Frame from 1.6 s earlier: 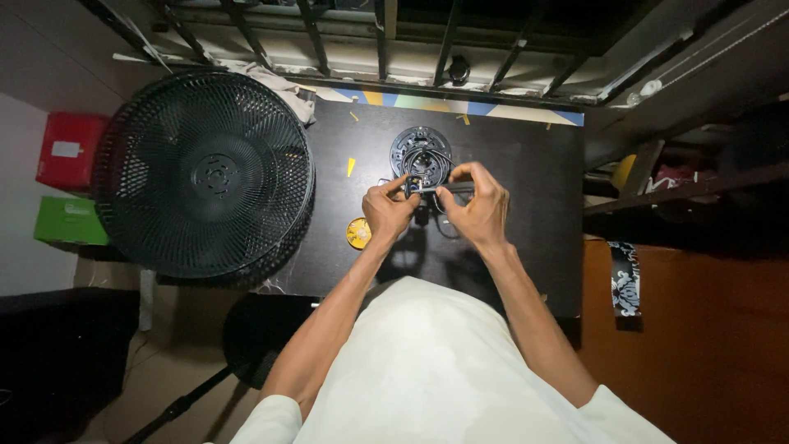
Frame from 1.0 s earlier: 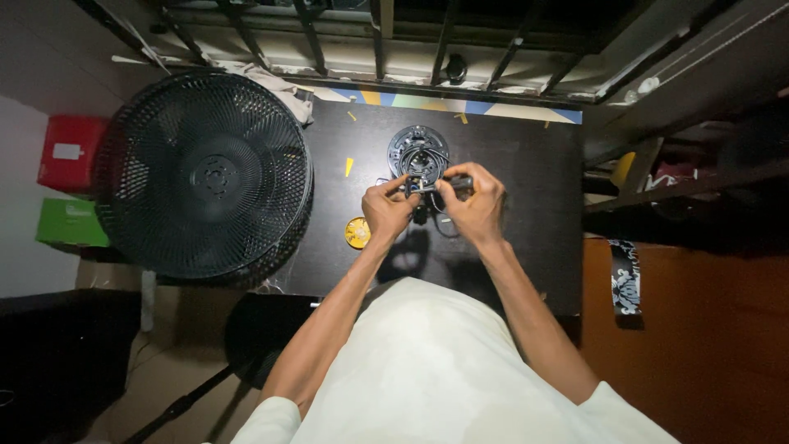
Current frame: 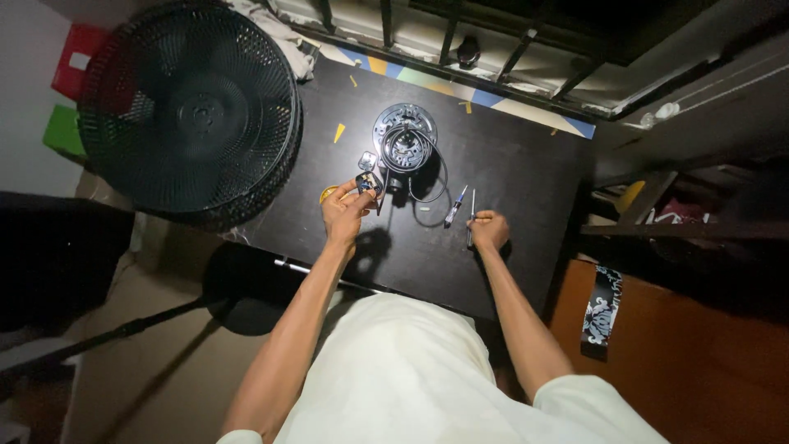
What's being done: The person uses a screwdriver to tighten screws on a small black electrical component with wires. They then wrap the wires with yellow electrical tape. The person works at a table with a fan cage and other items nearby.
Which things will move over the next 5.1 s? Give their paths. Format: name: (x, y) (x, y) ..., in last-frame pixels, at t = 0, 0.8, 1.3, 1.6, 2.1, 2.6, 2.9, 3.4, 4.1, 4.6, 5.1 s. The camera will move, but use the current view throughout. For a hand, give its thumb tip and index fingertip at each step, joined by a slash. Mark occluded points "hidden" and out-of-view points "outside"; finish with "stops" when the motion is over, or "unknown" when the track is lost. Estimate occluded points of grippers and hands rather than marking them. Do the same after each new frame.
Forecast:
black electrical plug with cord: (366, 183) (372, 185) (388, 171) (384, 168) (385, 171) (386, 176) (384, 177) (380, 181) (393, 180) stops
black-handled screwdriver: (471, 218) (424, 230) stops
small white fuse: (424, 208) (426, 205) (427, 203) (427, 179) (404, 184) (395, 190) (387, 194) hidden hidden hidden hidden
left hand: (372, 193)/(365, 181) (374, 196)/(376, 189) (386, 179)/(392, 176) (384, 177)/(389, 175) (381, 178)/(386, 176) (383, 182)/(387, 185) (382, 184)/(386, 187) (380, 185)/(383, 190) (394, 193)/(397, 182) (390, 188)/(395, 175) (391, 191)/(397, 174)
right hand: (470, 223)/(477, 217) (433, 218)/(432, 216) (432, 205)/(424, 205) (437, 179)/(424, 184) (408, 187)/(405, 180) (397, 189)/(397, 184) (390, 192)/(391, 187) (386, 190)/(392, 187) (401, 190)/(407, 182) stops

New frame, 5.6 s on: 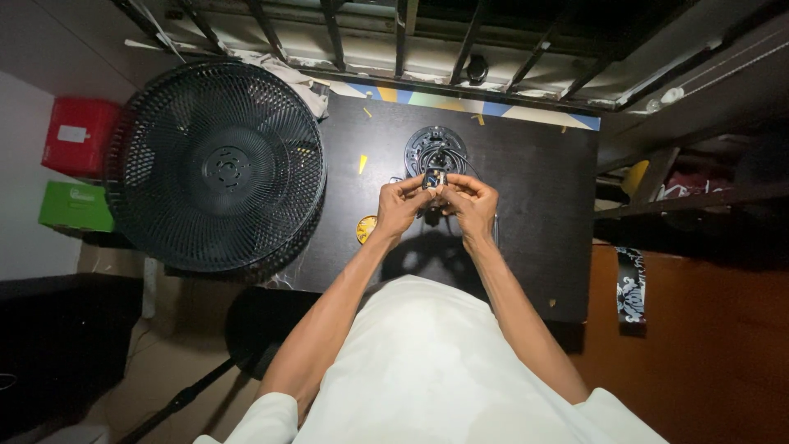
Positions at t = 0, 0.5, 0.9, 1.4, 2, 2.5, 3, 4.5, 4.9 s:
left hand: (435, 192)/(436, 178) (420, 185)/(424, 176) (423, 185)/(427, 173) (425, 187)/(426, 175) (426, 187)/(430, 184) (426, 189)/(427, 179) (427, 191)/(427, 176) (430, 193)/(431, 185) (436, 201)/(435, 179)
right hand: (442, 188)/(446, 178) (430, 199)/(426, 200) (425, 195)/(416, 199) (432, 195)/(426, 204) (432, 195)/(424, 202) (432, 195)/(426, 198) (432, 196)/(429, 196) (439, 189)/(439, 190) (443, 187)/(440, 190)

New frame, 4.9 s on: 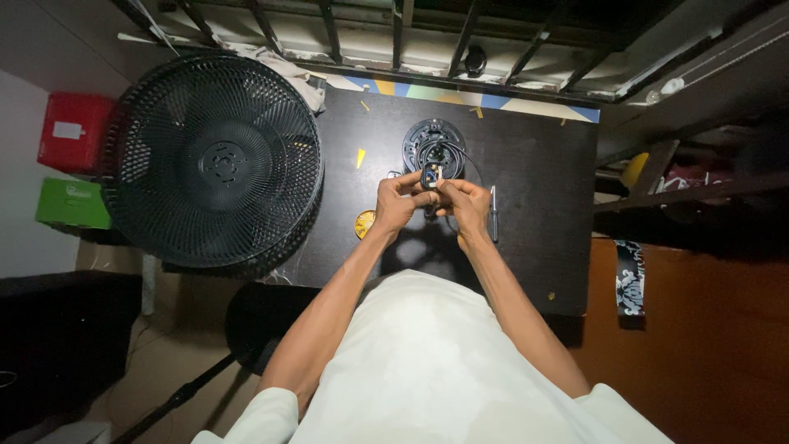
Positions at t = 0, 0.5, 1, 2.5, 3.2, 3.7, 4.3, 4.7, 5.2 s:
round yellow lid holding screws: (365, 224) (365, 224) (365, 224) (462, 229) (496, 228) stops
left hand: (434, 197)/(433, 174) (431, 185)/(432, 174) (427, 185)/(427, 173) (421, 180)/(427, 171) (427, 184)/(431, 172) (431, 185)/(435, 175) (428, 181)/(436, 173) (426, 181)/(433, 174) (421, 177)/(429, 172)
right hand: (441, 183)/(438, 185) (442, 182)/(438, 183) (439, 183)/(435, 184) (473, 239)/(473, 231) (497, 229)/(499, 222) (486, 226)/(492, 223) (492, 223)/(496, 225) (488, 231)/(491, 225) (479, 188)/(471, 190)

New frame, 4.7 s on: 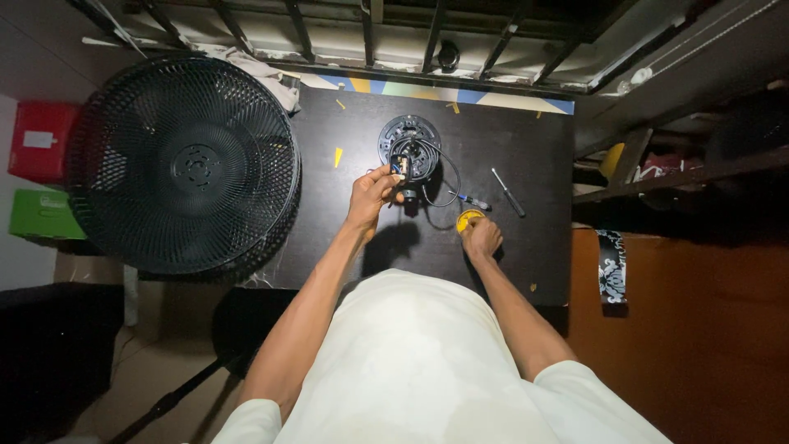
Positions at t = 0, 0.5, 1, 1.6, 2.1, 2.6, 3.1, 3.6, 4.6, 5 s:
right hand: (468, 226)/(471, 220) (453, 183)/(445, 185) (424, 176)/(415, 181) (423, 178)/(414, 180) (423, 174)/(415, 181) (419, 179)/(411, 180) stops

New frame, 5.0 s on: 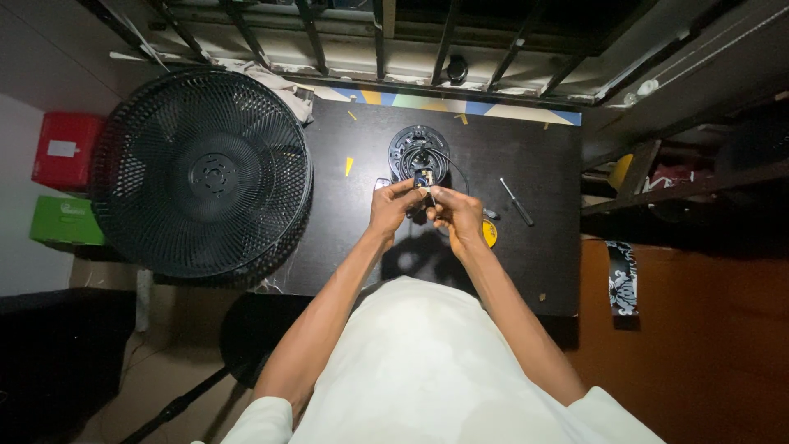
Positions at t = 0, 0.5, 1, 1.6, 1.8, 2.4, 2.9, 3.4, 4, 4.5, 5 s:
black electrical plug with cord: (423, 179) (426, 181) (426, 180) (424, 182) (423, 182) (427, 182) (434, 182) (432, 183) (430, 184) (393, 177) (383, 177)
blue and clear tester screwdriver: (488, 213) (488, 213) (488, 213) (488, 213) (488, 213) (488, 213) (488, 213) (488, 213) (490, 207) (502, 181) (429, 180)
left hand: (423, 192)/(427, 183) (424, 193)/(427, 181) (423, 193)/(427, 183) (425, 195)/(428, 184) (422, 195)/(425, 183) (423, 194)/(423, 182) (427, 195)/(429, 183) (427, 196)/(428, 183) (425, 196)/(430, 182) (388, 185)/(400, 178) (375, 189)/(391, 175)
right hand: (436, 190)/(432, 194) (437, 191)/(431, 191) (435, 190)/(431, 192) (433, 192)/(428, 196) (430, 192)/(425, 195) (431, 193)/(428, 194) (438, 192)/(434, 193) (438, 195)/(435, 195) (495, 206)/(497, 200) (494, 188)/(493, 184) (432, 180)/(431, 178)

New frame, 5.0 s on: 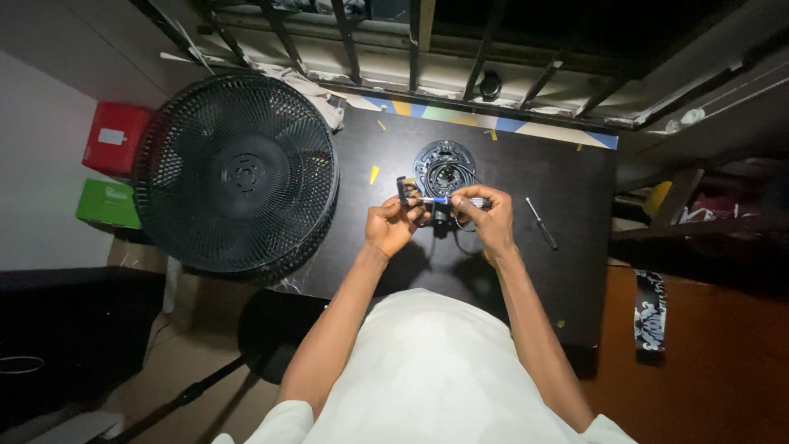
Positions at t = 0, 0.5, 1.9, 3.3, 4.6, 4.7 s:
left hand: (396, 202)/(414, 190) (402, 200)/(415, 194) (404, 201)/(419, 193) (411, 205)/(430, 187) (408, 205)/(426, 188) (408, 203)/(422, 195)

